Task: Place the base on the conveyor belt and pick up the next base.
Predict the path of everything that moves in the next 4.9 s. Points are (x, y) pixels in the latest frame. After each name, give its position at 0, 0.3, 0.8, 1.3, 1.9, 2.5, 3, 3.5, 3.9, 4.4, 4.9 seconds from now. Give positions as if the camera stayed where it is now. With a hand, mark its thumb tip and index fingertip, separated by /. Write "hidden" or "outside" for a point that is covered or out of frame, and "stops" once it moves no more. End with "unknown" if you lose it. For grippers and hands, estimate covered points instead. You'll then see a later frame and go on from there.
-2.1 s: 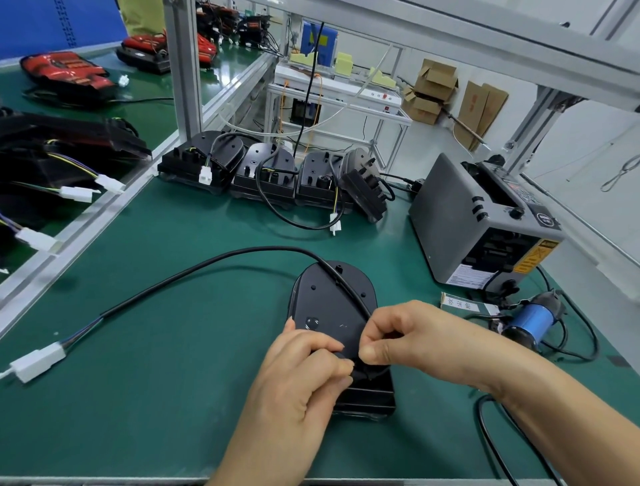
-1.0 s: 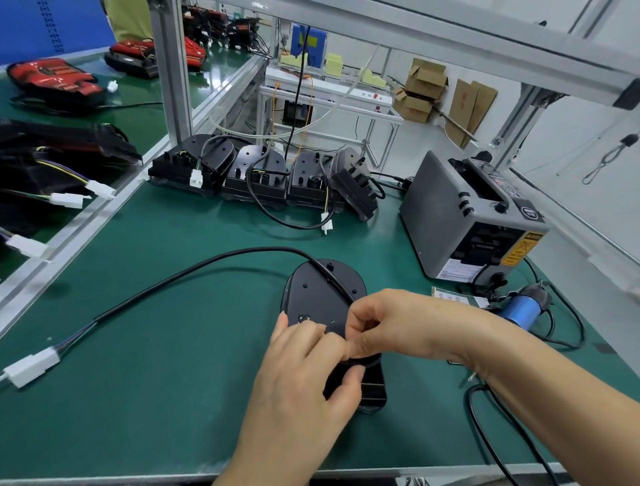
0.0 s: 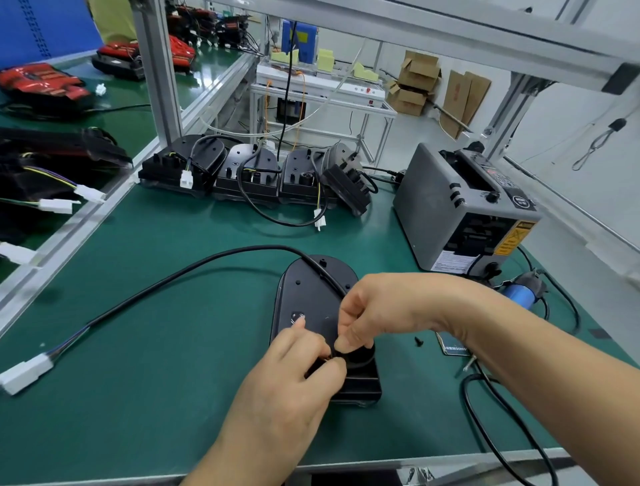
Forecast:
blue and black electric screwdriver: (519, 297) (519, 297) (519, 297) (519, 297) (519, 297) (515, 306) (510, 307) (536, 290) (520, 282) (507, 255) (485, 236)
small black screw: (418, 342) (418, 342) (418, 342) (418, 342) (418, 342) (418, 342) (418, 342) (418, 342) (418, 342) (418, 342) (406, 314)
left hand: (313, 362)/(324, 362) (318, 357)/(327, 360) (321, 360)/(332, 361) (322, 359)/(330, 364) (322, 359)/(330, 364) (329, 360)/(333, 364) (329, 358)/(328, 364) (323, 360)/(329, 364) (327, 358)/(331, 364) (324, 361)/(331, 365) (322, 361)/(330, 365)
right hand: (327, 347)/(343, 344) (333, 344)/(344, 343) (343, 350)/(338, 337) (335, 338)/(328, 338) (349, 353)/(344, 358) (512, 272)/(534, 302) (495, 293)/(515, 308) (535, 263)/(533, 274) (514, 256)/(513, 262) (505, 224)/(502, 226) (477, 202)/(477, 201)

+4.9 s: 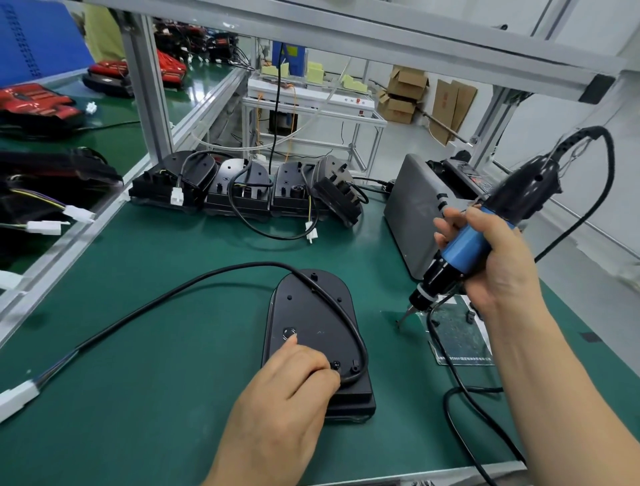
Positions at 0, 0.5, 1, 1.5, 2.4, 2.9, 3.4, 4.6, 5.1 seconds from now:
blue and black electric screwdriver: (470, 248) (478, 239) (490, 244) (516, 246) (503, 244) (524, 242) (522, 241) (409, 225) (402, 227)
small black screw: (398, 326) (397, 313) (405, 316) (407, 315) (411, 314) (420, 305) (419, 307) (336, 363) (335, 365)
left hand: (314, 378)/(323, 381) (314, 378)/(322, 383) (377, 295)/(377, 295) (419, 305)/(414, 306) (480, 232)/(493, 234) (422, 292)/(437, 302) (406, 275)/(416, 279) (339, 383)/(336, 362) (340, 377)/(340, 361)
right hand: (462, 213)/(463, 212) (477, 193)/(478, 192) (493, 199)/(491, 201) (523, 203)/(522, 208) (508, 210)/(493, 193) (535, 206)/(535, 202) (536, 204)/(533, 201) (404, 177)/(396, 174) (398, 175)/(390, 172)

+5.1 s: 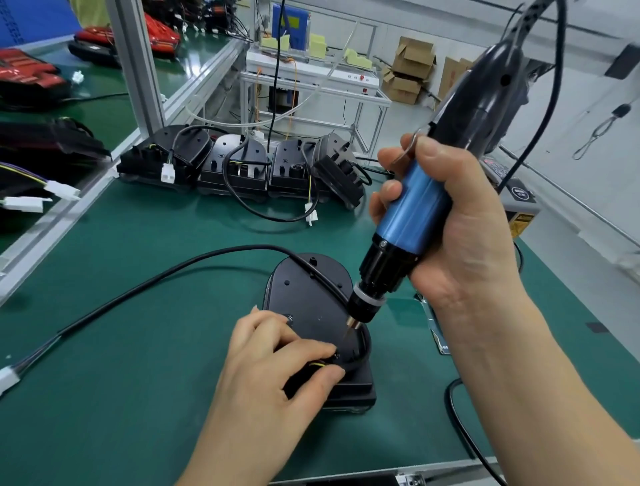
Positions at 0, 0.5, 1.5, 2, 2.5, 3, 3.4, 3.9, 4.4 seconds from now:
blue and black electric screwdriver: (417, 207) (408, 213) (399, 213) (434, 208) outside (553, 289) (544, 299) (537, 301) (543, 295)
left hand: (340, 369)/(339, 351) (342, 370)/(340, 352) (344, 381)/(335, 359) (344, 384)/(336, 359) (344, 386)/(335, 357) (345, 391)/(337, 358) (348, 385)/(338, 361) (347, 393)/(339, 360) (248, 314)/(268, 310)
right hand: (411, 148)/(402, 146) (393, 158)/(389, 148) (364, 175)/(372, 162) (406, 162)/(397, 151) (607, 223)/(580, 238) (516, 260)/(513, 285) (502, 275)/(509, 297) (496, 276)/(507, 307) (507, 286)/(533, 316)

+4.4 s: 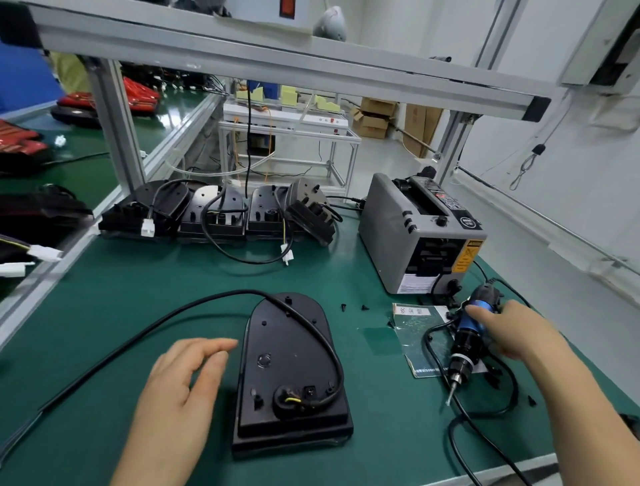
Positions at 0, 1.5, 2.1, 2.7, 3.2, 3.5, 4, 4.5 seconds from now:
blue and black electric screwdriver: (476, 316) (460, 324) stops
left hand: (227, 358)/(245, 352) (258, 393)/(277, 354) (238, 343)/(257, 332) (247, 353)/(254, 324) (247, 352)/(253, 321) (248, 353)/(252, 321) (262, 355)/(251, 319) (213, 382)/(263, 344)
right hand: (469, 306)/(496, 332) (442, 254)/(442, 259) (301, 314)/(316, 322) (263, 359)/(271, 363) (262, 355)/(270, 360) (261, 353)/(270, 360) (262, 352)/(272, 358) (302, 320)/(294, 315)

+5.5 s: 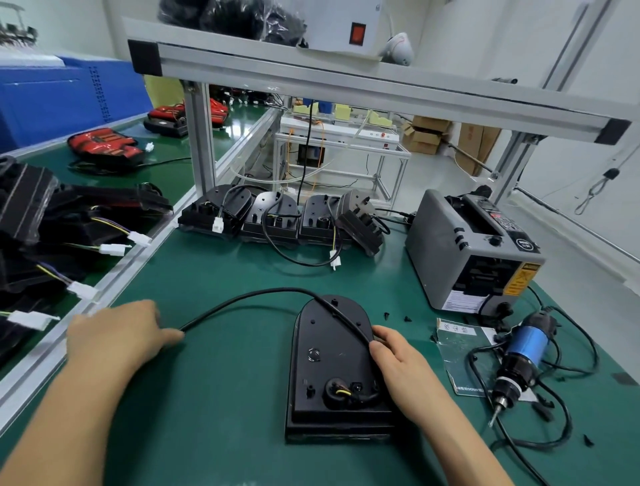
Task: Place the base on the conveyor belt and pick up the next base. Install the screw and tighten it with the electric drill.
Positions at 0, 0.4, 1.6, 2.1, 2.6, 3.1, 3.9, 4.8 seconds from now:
black plastic base with cable: (339, 368) (339, 367) (268, 271) outside outside outside outside hidden
left hand: (180, 325)/(154, 329) (278, 352)/(267, 378) (252, 292)/(250, 283) outside outside outside outside (340, 228)/(361, 197)
right hand: (370, 337)/(365, 321) (369, 348)/(353, 338) (348, 271)/(327, 268) (345, 312)/(337, 308) (343, 317)/(335, 309) (342, 318)/(336, 310) (345, 319)/(339, 308) (348, 384)/(348, 342)

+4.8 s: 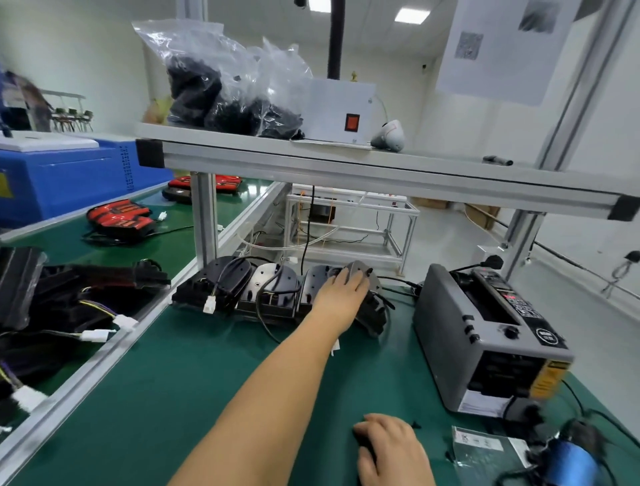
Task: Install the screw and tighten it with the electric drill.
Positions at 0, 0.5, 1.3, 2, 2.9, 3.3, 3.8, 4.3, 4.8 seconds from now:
black plastic base with cable: (365, 297) (361, 276) (317, 459) outside outside outside outside stops
small black cable clip: hidden hidden hidden hidden hidden hidden (366, 472) outside (359, 485)
left hand: (341, 306)/(363, 272) (347, 289)/(352, 260) outside/(302, 410) outside outside outside (352, 451)/(372, 436) (355, 481)/outside outside/(359, 476)
right hand: outside/(344, 462) (330, 483)/(337, 440) (415, 420)/(379, 436) (382, 457)/outside (497, 416)/(513, 429) (503, 416)/(513, 429) (364, 471)/outside outside outside

